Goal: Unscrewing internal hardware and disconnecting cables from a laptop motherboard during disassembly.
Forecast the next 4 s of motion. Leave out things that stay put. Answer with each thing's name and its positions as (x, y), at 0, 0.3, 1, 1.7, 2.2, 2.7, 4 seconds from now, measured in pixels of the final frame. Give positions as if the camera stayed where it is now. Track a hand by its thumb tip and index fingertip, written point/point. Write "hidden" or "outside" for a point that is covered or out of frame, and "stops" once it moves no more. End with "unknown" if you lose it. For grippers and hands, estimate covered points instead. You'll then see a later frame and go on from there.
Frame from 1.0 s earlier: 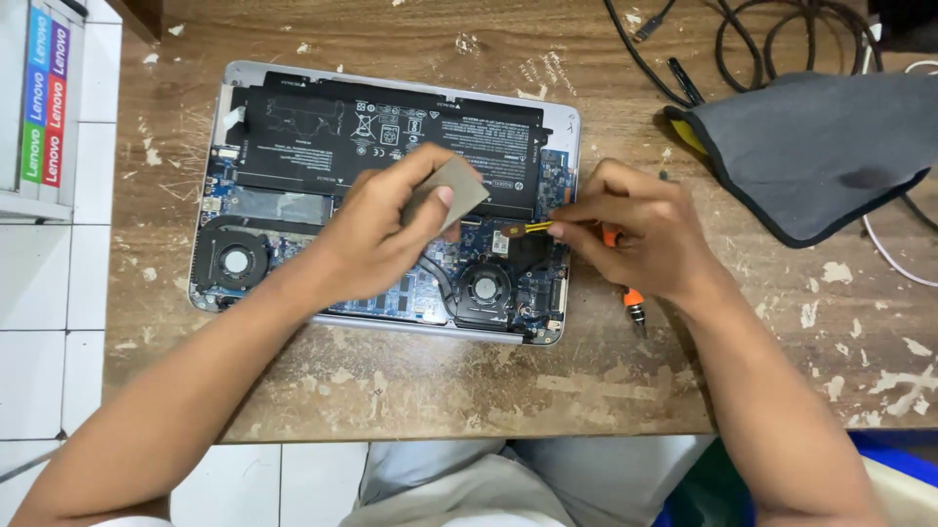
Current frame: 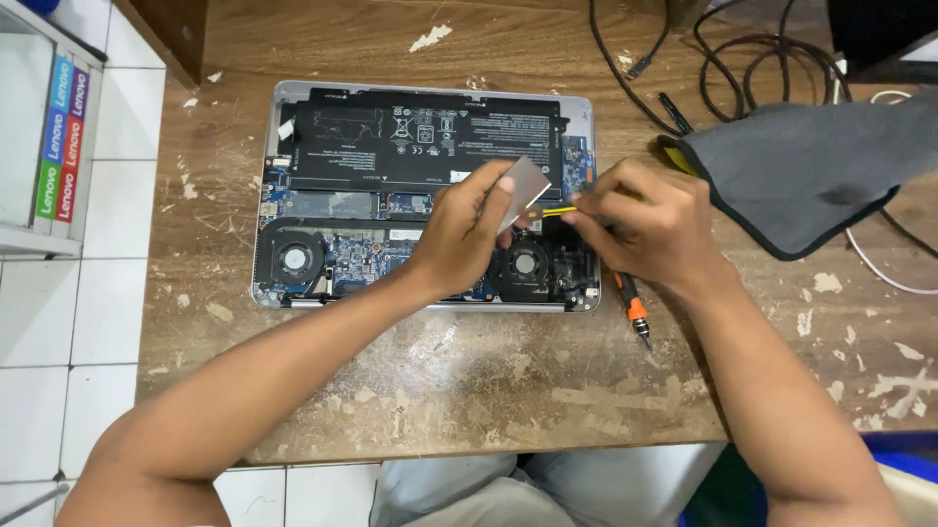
small gray metal plate: (522, 190) (524, 203) (539, 215) (526, 219) (521, 208) (524, 218) (515, 224)
small yellow and red brush: (575, 209) (587, 195) (575, 229) (610, 223) (604, 211) (605, 222) (575, 208)
left hand: (501, 184)/(535, 177) (507, 192)/(539, 188) (524, 215)/(549, 214) (543, 240)/(549, 220) (534, 236)/(541, 208) (542, 237)/(551, 205) (533, 243)/(545, 214)
right hand: (568, 203)/(582, 211) (574, 198)/(597, 199) (563, 235)/(578, 234) (667, 464)/(709, 474) unknown

